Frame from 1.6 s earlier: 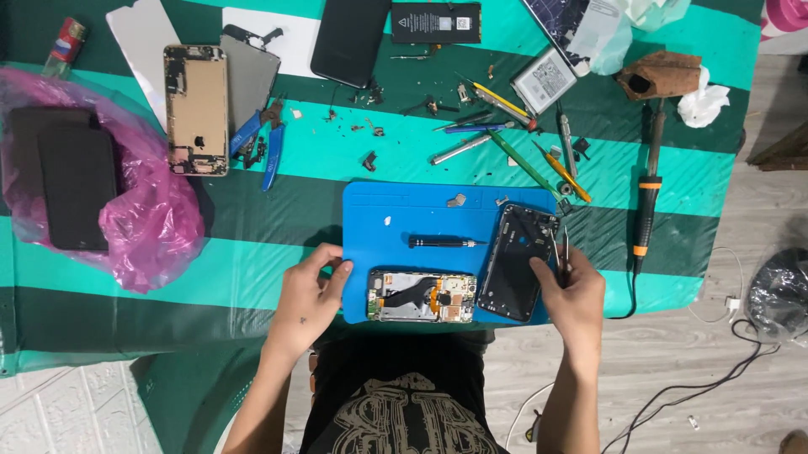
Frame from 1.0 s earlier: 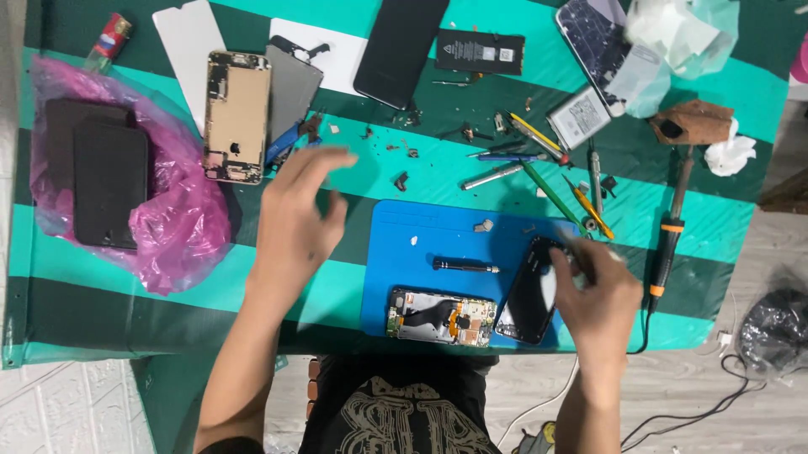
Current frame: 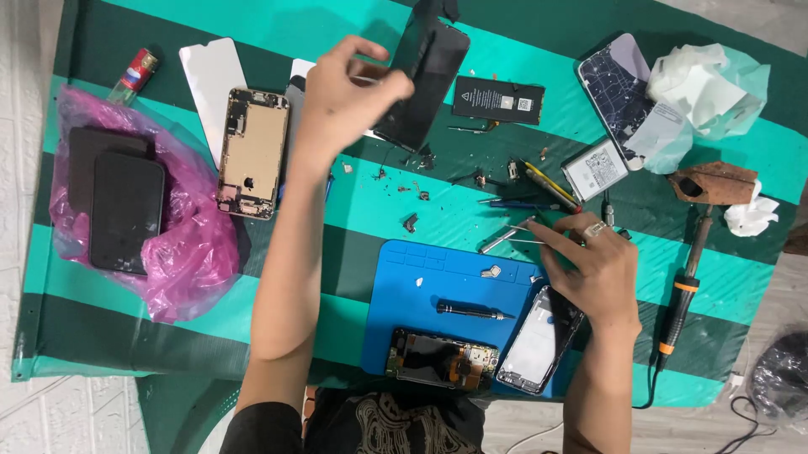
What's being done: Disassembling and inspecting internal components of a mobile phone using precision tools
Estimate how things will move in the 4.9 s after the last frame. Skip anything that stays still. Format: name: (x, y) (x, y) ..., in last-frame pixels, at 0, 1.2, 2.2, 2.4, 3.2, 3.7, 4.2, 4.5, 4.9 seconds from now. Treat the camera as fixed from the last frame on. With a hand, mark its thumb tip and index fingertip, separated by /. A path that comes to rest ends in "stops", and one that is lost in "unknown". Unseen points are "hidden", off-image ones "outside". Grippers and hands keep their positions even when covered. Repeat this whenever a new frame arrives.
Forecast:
black phone with rear camera: (423, 78) (435, 50) (419, 74) stops
black phone battery: (497, 100) (497, 100) (518, 88) (513, 95) (503, 100) stops
silver phone battery: (595, 169) (595, 169) (595, 169) (595, 169) (597, 165) (596, 167) (610, 164) stops
metal tweezers: (540, 237) (547, 229) (556, 224) (613, 207) (607, 217) (600, 212) (595, 229) (612, 238) (618, 236)
grey screwdriver with red cap: (553, 192) (553, 192) (553, 192) (553, 192) (553, 192) (553, 192) (553, 192) (567, 195) (577, 200)
left hand: (401, 85)/(388, 65) (450, 110)/(453, 70) (481, 92)/(489, 90) (479, 111)/(484, 101) (671, 452)/outside outside (574, 187)/(588, 180) (556, 171)/(569, 151) (543, 162)/(557, 142)
right hand: (544, 236)/(530, 225) (558, 229)/(549, 219) (566, 224)/(562, 213) (610, 211)/(611, 194) (587, 201)/(610, 186) (587, 194)/(615, 177) (576, 212)/(589, 194) (592, 216)/(595, 212) (603, 217)/(604, 210)

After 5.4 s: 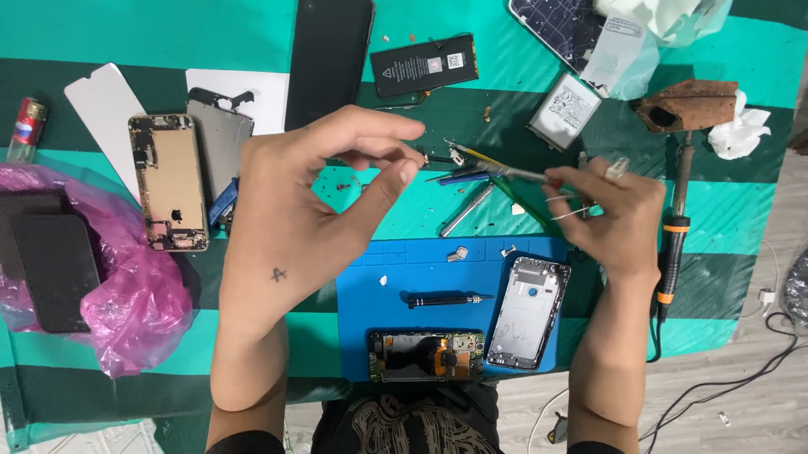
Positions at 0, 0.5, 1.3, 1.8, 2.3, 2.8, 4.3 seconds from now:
gold phone housing: (169, 183) (169, 183) (169, 183) (169, 183) (164, 196) (48, 222) (104, 195)
metal tweezers: (572, 206) (582, 202) (567, 198) (547, 201) (527, 194) (532, 188) (523, 199)
grey screwdriver with red cap: (520, 174) (538, 162) (516, 157) stops
left hand: (412, 160)/(421, 137) (401, 159)/(405, 132) (338, 177)/(350, 168) (144, 217)/(138, 202) (203, 233)/(134, 196) (78, 233)/(15, 220) (153, 224)/(66, 201)
right hand: (551, 182)/(550, 175) (561, 175)/(563, 166) (543, 184)/(547, 163) (529, 185)/(521, 186) (520, 189)/(515, 180) (533, 181)/(529, 171) (518, 197)/(517, 181)

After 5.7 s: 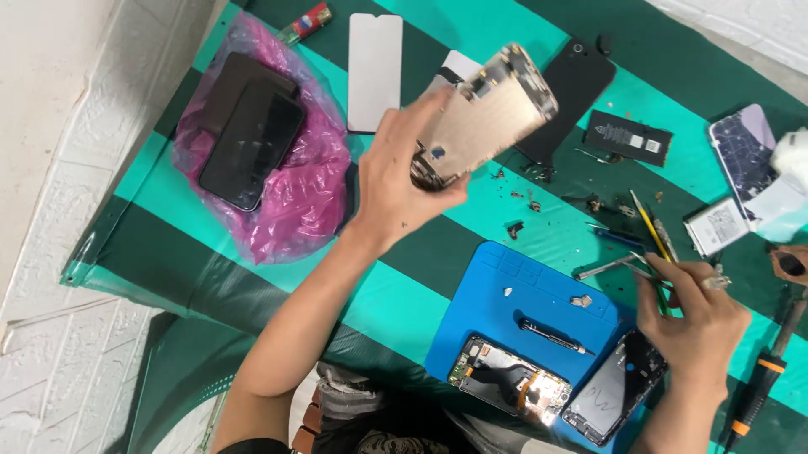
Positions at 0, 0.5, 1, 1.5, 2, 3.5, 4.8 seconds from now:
gold phone housing: (486, 120) (570, 216) (571, 215) (570, 217) (569, 216) (579, 226) (578, 235)
metal tweezers: (654, 272) (644, 272) stops
left hand: (460, 169)/(442, 100) (532, 248)/(513, 198) (540, 256)/(512, 186) (541, 261)/(507, 182) (541, 255)/(511, 188) (535, 278)/(486, 148) (552, 278)/(521, 232)
right hand: (644, 272)/(651, 259) (638, 271)/(640, 258) (634, 272)/(638, 258) stops

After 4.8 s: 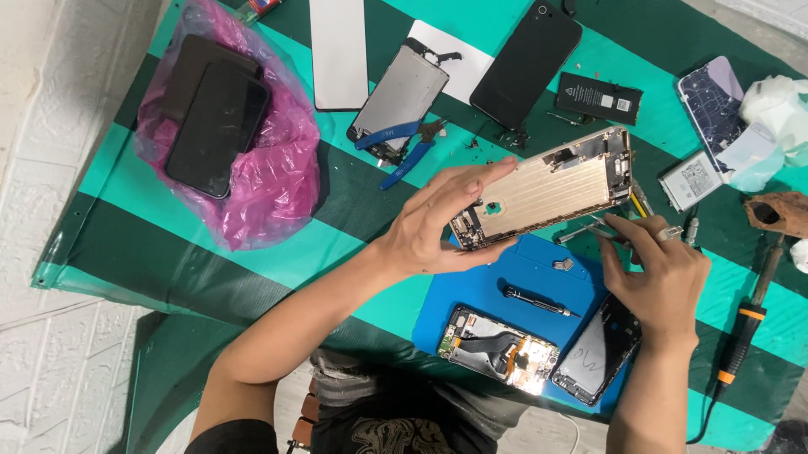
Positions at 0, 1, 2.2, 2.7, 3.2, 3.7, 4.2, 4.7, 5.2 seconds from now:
gold phone housing: (540, 189) (553, 186) (536, 175) (528, 223) (518, 223) (519, 218) (513, 234) (495, 229) (487, 226)
metal tweezers: (614, 231) (606, 232) (679, 237) (655, 258) (656, 259) (666, 260) (666, 272) stops
black precision screwdriver: (540, 301) (540, 301) (540, 301) (540, 301) (540, 301) (540, 301) (547, 305) (595, 249) (578, 239)
left hand: (522, 239)/(479, 187) (522, 238)/(475, 161) (509, 235)/(520, 145) (507, 250)/(530, 186) (504, 247)/(522, 190) (504, 240)/(524, 183) (506, 260)/(524, 204) (499, 266)/(518, 196) (521, 261)/(536, 228)
right hand: (605, 232)/(607, 217) (596, 235)/(595, 220) (654, 246)/(666, 235) (630, 264)/(636, 249) (630, 259)/(641, 244) (661, 239)/(658, 244) (547, 308)/(544, 298) (585, 250)/(630, 236) (561, 239)/(601, 227)

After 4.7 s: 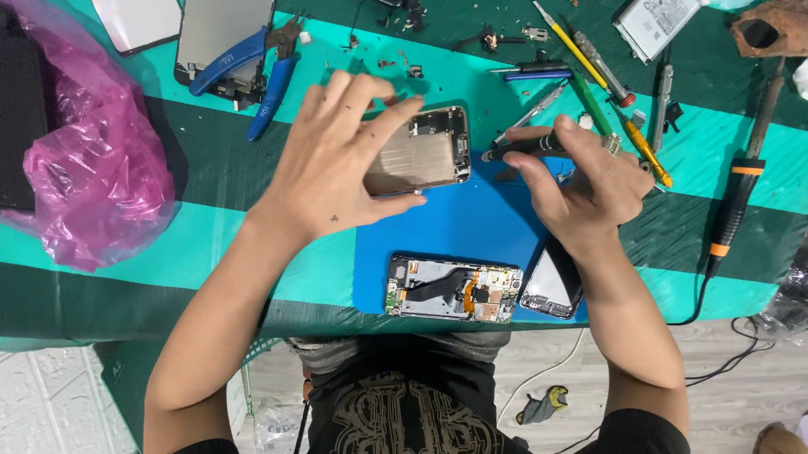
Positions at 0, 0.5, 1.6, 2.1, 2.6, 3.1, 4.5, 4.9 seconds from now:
black precision screwdriver: (530, 148) (510, 139) (510, 140) (492, 148) (492, 146) (489, 143) stops
left hand: (424, 199)/(417, 102) (450, 184)/(456, 138) (451, 183)/(457, 141) (451, 185)/(457, 143) (448, 185)/(458, 139) (449, 187)/(460, 138) (450, 198)/(453, 112) (450, 199)/(453, 111)
right hand: (513, 154)/(559, 121) (485, 145)/(523, 117) (482, 143)/(521, 115) (471, 155)/(493, 139) (467, 153)/(504, 129) (465, 150)/(493, 126) (486, 145)/(495, 122) (481, 149)/(488, 125)

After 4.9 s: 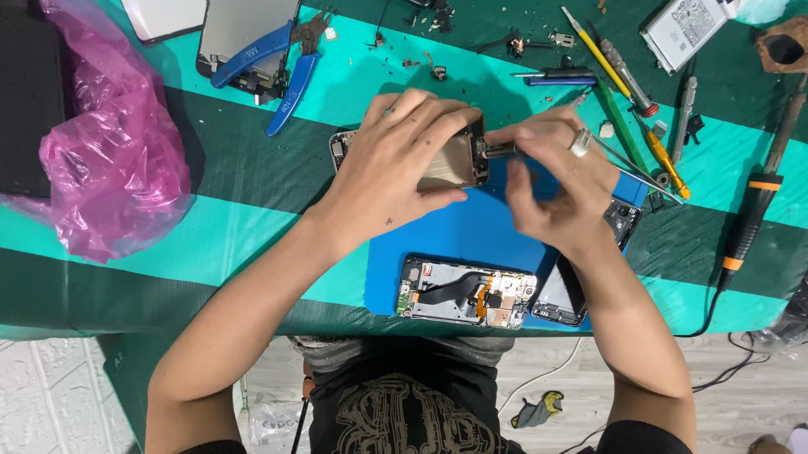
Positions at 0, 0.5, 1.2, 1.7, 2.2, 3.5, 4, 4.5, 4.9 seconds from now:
black precision screwdriver: (508, 149) (504, 148) (530, 135) (527, 138) (501, 156) (511, 149) (508, 151) (505, 152) (512, 148)
right hand: (505, 156)/(517, 133) (490, 161)/(514, 129) (504, 149)/(555, 108) (498, 150)/(549, 119) (479, 166)/(515, 149) (501, 155)/(522, 136) (492, 158)/(515, 135) (492, 159)/(518, 136) (505, 155)/(521, 132)

